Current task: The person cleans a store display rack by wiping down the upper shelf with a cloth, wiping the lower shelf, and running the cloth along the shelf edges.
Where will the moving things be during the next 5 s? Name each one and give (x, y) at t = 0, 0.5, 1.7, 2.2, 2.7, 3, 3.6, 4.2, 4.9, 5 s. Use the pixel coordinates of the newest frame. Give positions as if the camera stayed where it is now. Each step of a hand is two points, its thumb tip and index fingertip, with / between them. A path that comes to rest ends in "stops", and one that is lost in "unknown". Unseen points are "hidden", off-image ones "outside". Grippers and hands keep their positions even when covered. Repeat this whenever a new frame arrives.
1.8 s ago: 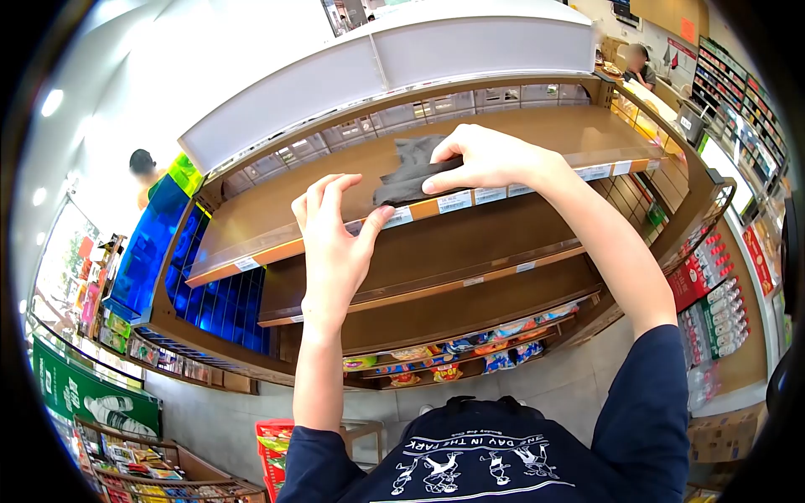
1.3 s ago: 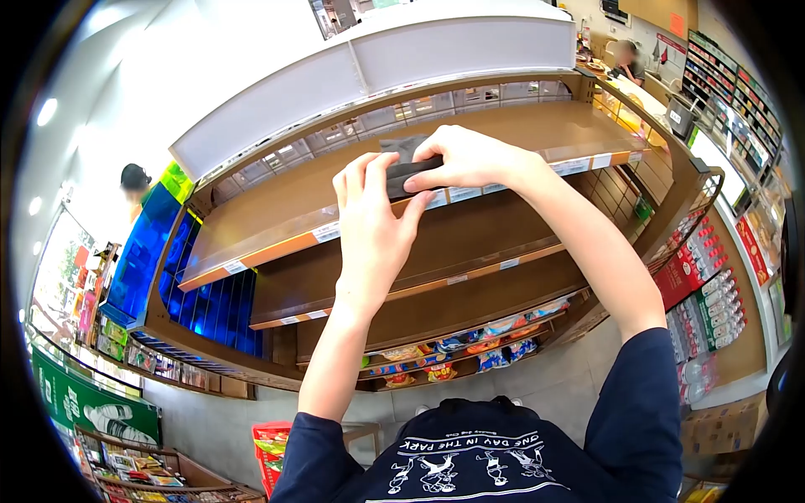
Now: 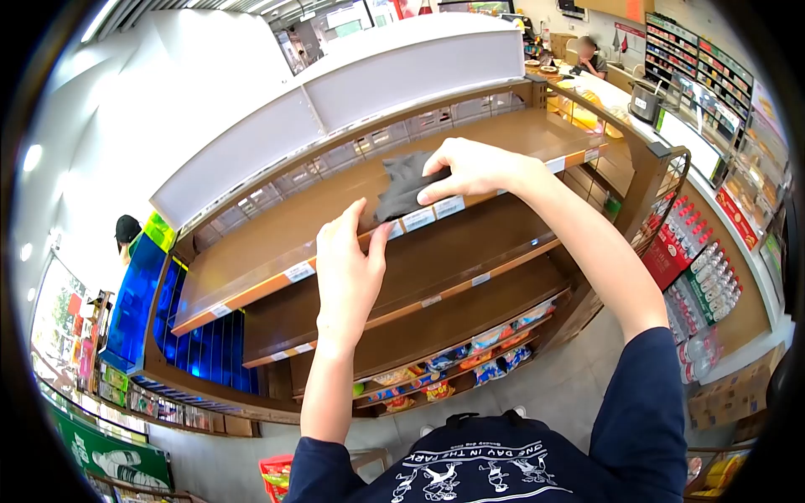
dark gray cleaning cloth: (409, 185) (477, 160) (532, 139) (558, 134) (548, 26) (501, 107) (619, 212) (524, 327) (377, 325) (349, 292)
left hand: (384, 227)/(363, 203) (385, 228)/(366, 207) (514, 193)/(488, 163) (513, 193)/(489, 169) (516, 194)/(486, 157) (480, 167)/(391, 113) (589, 207)/(586, 213) (527, 304)/(517, 311) (307, 406)/(309, 396) (287, 413)/(293, 406)
right hand: (421, 203)/(436, 184) (495, 176)/(503, 162) (551, 155)/(555, 138) (585, 141)/(587, 138) (594, 25)/(591, 20) (531, 60)/(513, 31) (638, 183)/(634, 170) (540, 304)/(527, 303) (400, 303)/(369, 300) (366, 272)/(339, 273)

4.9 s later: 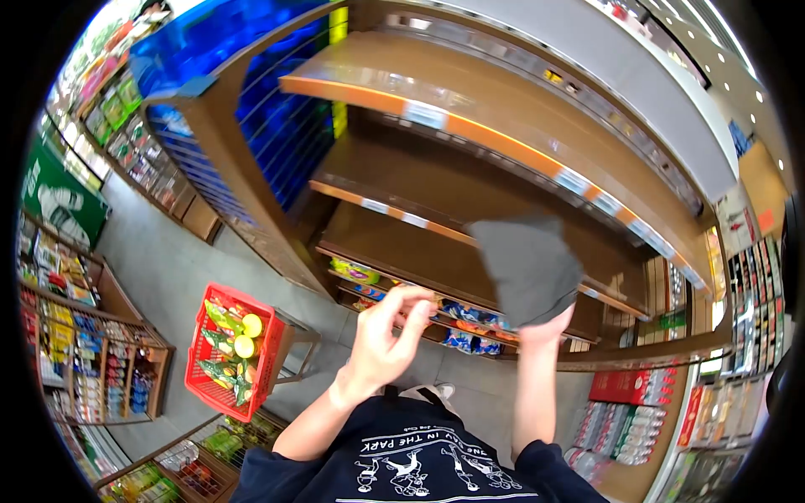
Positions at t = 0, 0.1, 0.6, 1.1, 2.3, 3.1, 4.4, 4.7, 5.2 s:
dark gray cleaning cloth: (528, 268) (541, 223) (396, 172) (390, 176) (402, 166) (392, 166) (446, 182) (461, 186) (483, 197)
left hand: (425, 306)/(429, 293) (381, 295)/(387, 288) (373, 263)/(373, 259) (360, 201)/(346, 175) (351, 215)/(343, 183) (353, 214)/(342, 184) (453, 210)/(460, 179) (479, 209)/(479, 181) (493, 228)/(499, 199)
right hand: (567, 270)/(544, 243) (576, 226)/(552, 202) (408, 174)/(409, 154) (396, 185)/(397, 159) (395, 170)/(414, 149) (389, 168)/(405, 155) (497, 254)/(508, 246) stops

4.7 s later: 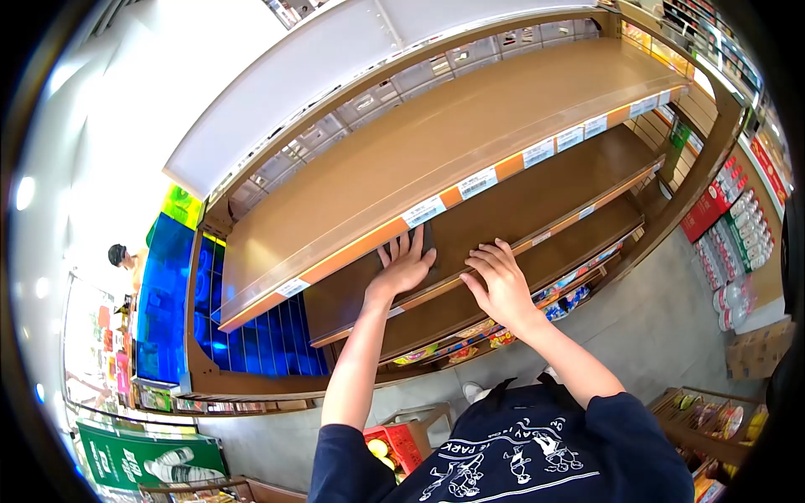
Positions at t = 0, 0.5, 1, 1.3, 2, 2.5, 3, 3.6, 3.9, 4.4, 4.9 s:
dark gray cleaning cloth: (405, 246) (427, 238) (427, 231) (437, 230) (445, 228) (451, 226) (455, 223) (495, 215) (511, 203) (524, 190) (530, 187)
left hand: (432, 250)/(416, 224) (456, 253)/(441, 223) (456, 228)/(439, 204) (464, 238)/(450, 213) unknown
right hand: (468, 276)/(472, 263) (465, 276)/(472, 262) (467, 277)/(472, 260) (468, 278)/(473, 257) (561, 232)/(569, 208) (564, 230)/(570, 207) (561, 234)/(568, 207) (557, 234)/(566, 208) (563, 235)/(565, 206) (569, 244)/(571, 201) (617, 194)/(616, 181)

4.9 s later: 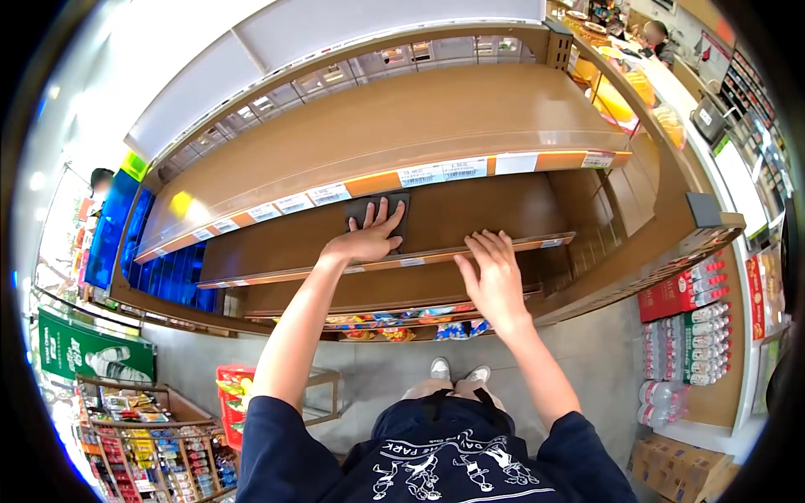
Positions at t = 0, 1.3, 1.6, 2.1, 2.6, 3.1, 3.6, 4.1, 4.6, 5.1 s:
dark gray cleaning cloth: (377, 216) (438, 201) (438, 205) (467, 200) (474, 200) (495, 189) (526, 191) (541, 229) (509, 226) (463, 263)
left hand: (401, 237)/(402, 205) (467, 205)/(443, 174) (479, 225)/(456, 193) (504, 203)/(474, 175) (507, 218)/(490, 186) (517, 212)/(506, 179) (552, 203)/(546, 192) (557, 210)/(550, 219) (507, 195)/(507, 208) (430, 243)/(457, 240)
right hand: (461, 257)/(472, 240) (471, 262)/(471, 240) (491, 255)/(500, 229) (503, 256)/(512, 233) (508, 256)/(513, 238) (508, 258)/(514, 233) (497, 278)/(516, 242) (497, 282)/(517, 248) (492, 285)/(520, 243) (523, 289)/(514, 280)

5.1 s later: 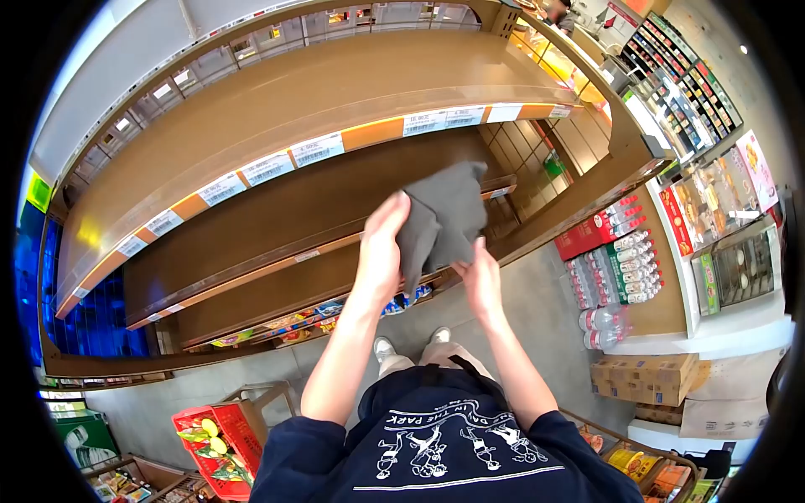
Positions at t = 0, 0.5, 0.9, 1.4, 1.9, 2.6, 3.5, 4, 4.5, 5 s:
dark gray cleaning cloth: (441, 220) (440, 270) (412, 324) (306, 393) (234, 435) (177, 359) (154, 319) (155, 318) (160, 315) (167, 313)
left hand: (406, 205)/(427, 199) (426, 280)/(415, 264) (390, 331)/(387, 325) (313, 402)/(309, 385) (214, 440)/(215, 433) (156, 366)/(160, 367) (136, 326)/(143, 323) (136, 324)/(140, 318) (143, 320)/(147, 317) (148, 320)/(153, 315)
right hand: (485, 239)/(467, 235) (460, 252)/(451, 249) (429, 284)/(423, 283) (323, 405)/(295, 350) (245, 429)/(245, 414) (198, 356)/(200, 343) (159, 318)/(176, 312) (160, 312)/(176, 307) (165, 309)/(183, 304) (172, 306)/(189, 303)

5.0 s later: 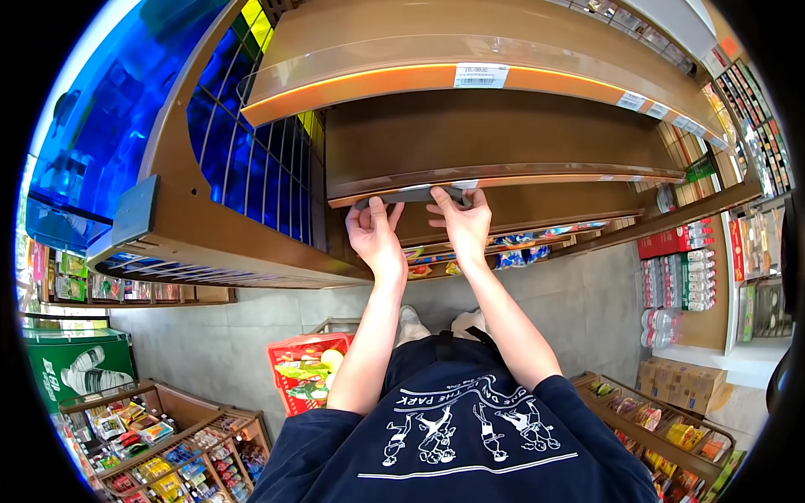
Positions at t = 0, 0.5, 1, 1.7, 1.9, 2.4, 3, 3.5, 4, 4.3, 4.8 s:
dark gray cleaning cloth: (410, 196) (429, 193) (447, 192) (464, 190) (469, 189) (478, 187) (496, 186) (512, 187) (524, 186) (535, 186) (540, 188)
left hand: (373, 200)/(367, 198) (390, 198)/(389, 198) (411, 193)/(404, 195) (434, 190)/(418, 193) (440, 189)/(424, 191) (450, 187)/(441, 190) (470, 185)/(462, 187) (488, 184)/(478, 186) (500, 184)/(489, 184) (513, 183)/(505, 188) (518, 183)/(510, 190)
right hand: (435, 188)/(450, 191) (455, 186)/(470, 191) (471, 185)/(486, 189) (491, 184)/(503, 187) (496, 183)/(508, 188) (504, 181)/(515, 187) (522, 181)/(531, 187) (536, 180)/(544, 185) (545, 179)/(550, 184) (552, 182)/(556, 184) (556, 183)/(557, 186)

